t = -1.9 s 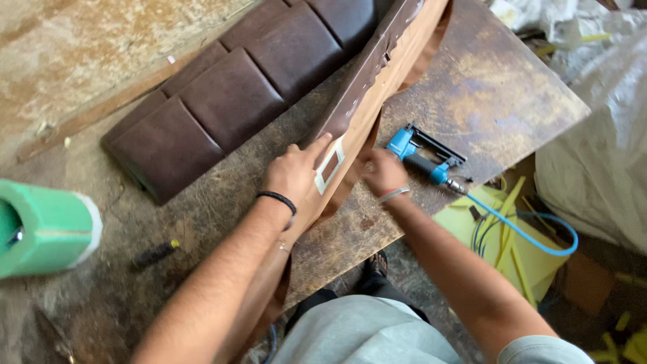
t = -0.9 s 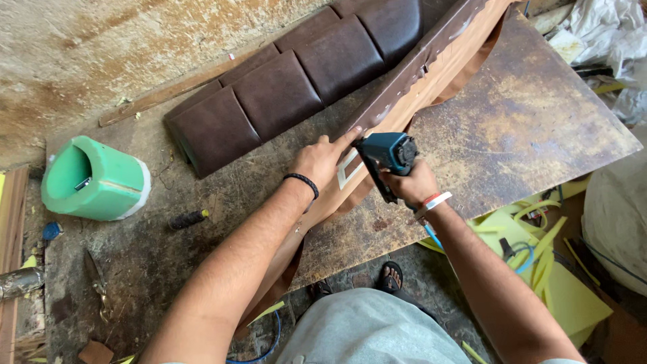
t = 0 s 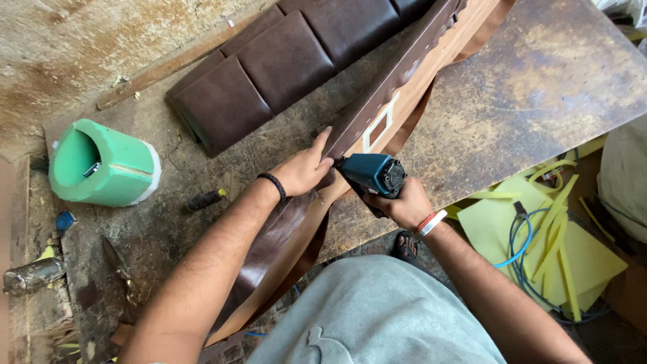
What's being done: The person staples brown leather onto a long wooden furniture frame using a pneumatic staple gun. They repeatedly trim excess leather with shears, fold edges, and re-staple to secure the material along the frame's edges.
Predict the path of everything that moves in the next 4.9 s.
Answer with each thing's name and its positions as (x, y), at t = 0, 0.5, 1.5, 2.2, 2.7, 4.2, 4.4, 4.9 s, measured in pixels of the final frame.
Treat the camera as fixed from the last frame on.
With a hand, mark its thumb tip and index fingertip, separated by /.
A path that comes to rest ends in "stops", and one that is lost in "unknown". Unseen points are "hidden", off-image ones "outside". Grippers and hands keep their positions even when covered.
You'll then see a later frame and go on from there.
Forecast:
blue pneumatic staple gun: (372, 178) (354, 192) (390, 172) (442, 154) (448, 167) (448, 167) (448, 167) (404, 162)
long wooden frame with brown leather: (364, 136) (357, 143) (360, 137) (412, 86) (394, 107) (400, 100) (398, 101) (400, 89)
left hand: (328, 162)/(323, 126) (328, 157)/(323, 123) (328, 165)/(320, 134) (377, 107)/(379, 99) (344, 162)/(349, 140) (341, 173)/(344, 124) (334, 172)/(340, 120) (324, 165)/(327, 112)
right hand: (368, 200)/(375, 202) (357, 215)/(369, 218) (389, 192)/(400, 182) (431, 178)/(430, 153) (377, 156)/(356, 165) (368, 146)/(368, 145) (398, 165)/(417, 162) (398, 171)/(409, 155)

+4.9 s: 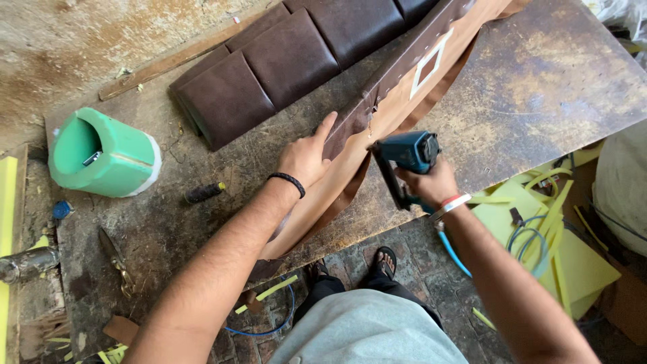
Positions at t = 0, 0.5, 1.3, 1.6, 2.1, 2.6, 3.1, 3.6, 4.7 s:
blue pneumatic staple gun: (406, 162) (376, 157) (416, 163) (414, 184) (414, 184) (414, 184) (418, 161) (355, 199) (285, 249)
long wooden frame with brown leather: (404, 89) (406, 86) (391, 93) (393, 107) (379, 139) (394, 105) (394, 87) (388, 89) (381, 101)
left hand: (326, 162)/(331, 109) (325, 157)/(329, 107) (292, 211)/(281, 176) (303, 232)/(298, 186) (352, 224)/(363, 184) (322, 210)/(323, 164) (296, 198)/(302, 148) (286, 194)/(294, 144) (299, 176)/(303, 142)
right hand: (399, 171)/(411, 156) (372, 172)/(378, 164) (394, 176)/(405, 156) (343, 186)/(329, 195) (367, 200)/(366, 187) (353, 181)/(344, 185) (407, 174)/(423, 139) (351, 202)/(353, 194) (297, 256)/(311, 251)

